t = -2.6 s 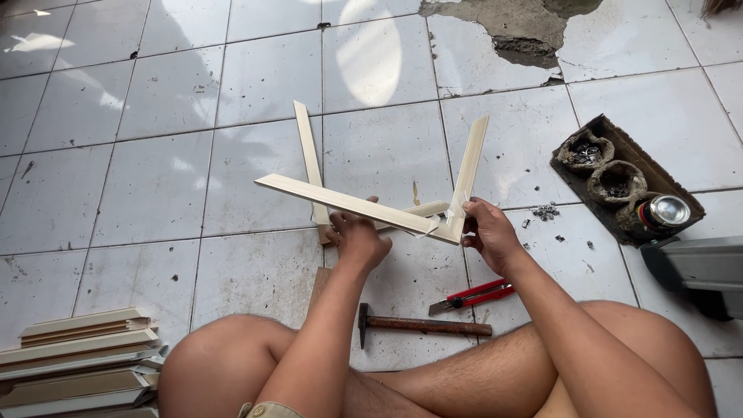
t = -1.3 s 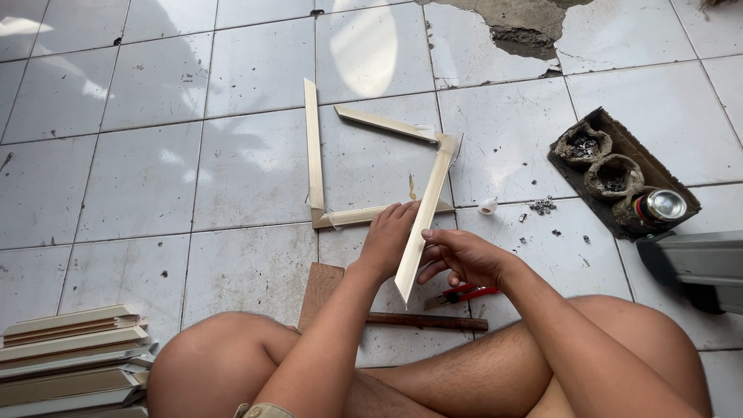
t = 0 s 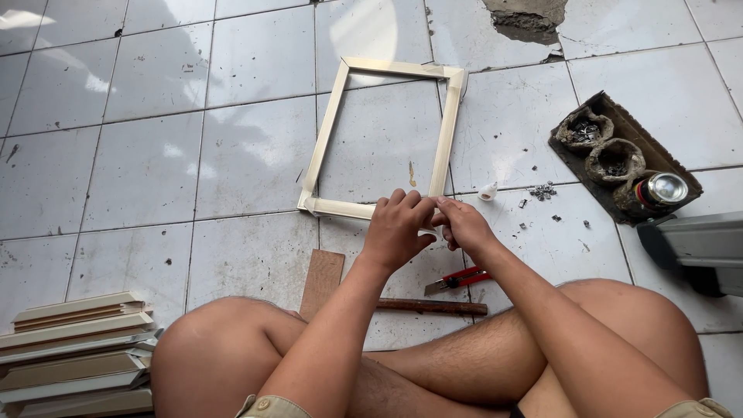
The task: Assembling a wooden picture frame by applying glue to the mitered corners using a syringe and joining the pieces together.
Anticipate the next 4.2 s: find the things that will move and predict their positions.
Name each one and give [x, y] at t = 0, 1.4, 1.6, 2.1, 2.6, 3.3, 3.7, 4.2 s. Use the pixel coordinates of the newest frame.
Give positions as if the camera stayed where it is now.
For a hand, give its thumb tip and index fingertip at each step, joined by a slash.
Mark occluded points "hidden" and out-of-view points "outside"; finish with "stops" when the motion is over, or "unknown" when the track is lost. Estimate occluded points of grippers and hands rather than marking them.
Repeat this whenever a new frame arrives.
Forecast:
L-shaped cream wooden frame half: [449, 116] [448, 120] [443, 120] [438, 124] [438, 127] [443, 125] [445, 127] [444, 120]
L-shaped cream wooden frame half: [317, 160] [302, 160] stops
left hand: [428, 234]/[424, 218] [394, 230]/[401, 206] [412, 202]/[404, 188] [411, 208]/[403, 195] [401, 193]/[409, 198] [414, 216]/[417, 202] [417, 218]/[423, 207] [441, 237]/[437, 236]
right hand: [441, 199]/[430, 201] [430, 229]/[447, 232] [424, 218]/[440, 226] [424, 223]/[436, 215] [427, 210]/[428, 204] [422, 204]/[442, 199] [429, 195]/[433, 211] [437, 198]/[444, 203]

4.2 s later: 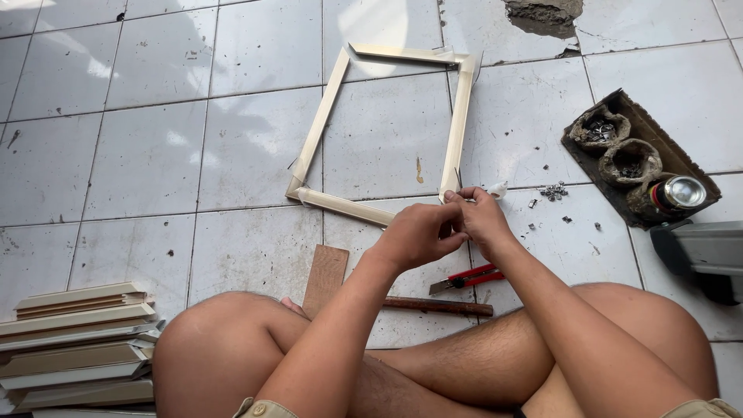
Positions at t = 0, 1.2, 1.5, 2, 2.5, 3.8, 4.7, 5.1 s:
L-shaped cream wooden frame half: [461, 111] [439, 112] [441, 114] [440, 113] [441, 113] [438, 113] stops
L-shaped cream wooden frame half: [308, 151] [305, 166] stops
left hand: [453, 233]/[449, 232] [416, 238]/[414, 211] [417, 238]/[416, 218] [418, 237]/[417, 221] [419, 236]/[419, 220] [418, 234]/[418, 220] [421, 234]/[422, 217] [420, 232]/[436, 215]
right hand: [449, 192]/[456, 197] [435, 213]/[443, 214] [435, 221]/[444, 225] [434, 220]/[445, 231] [432, 220]/[445, 232] [435, 215]/[444, 228] [437, 221]/[444, 235] [435, 233]/[443, 242]

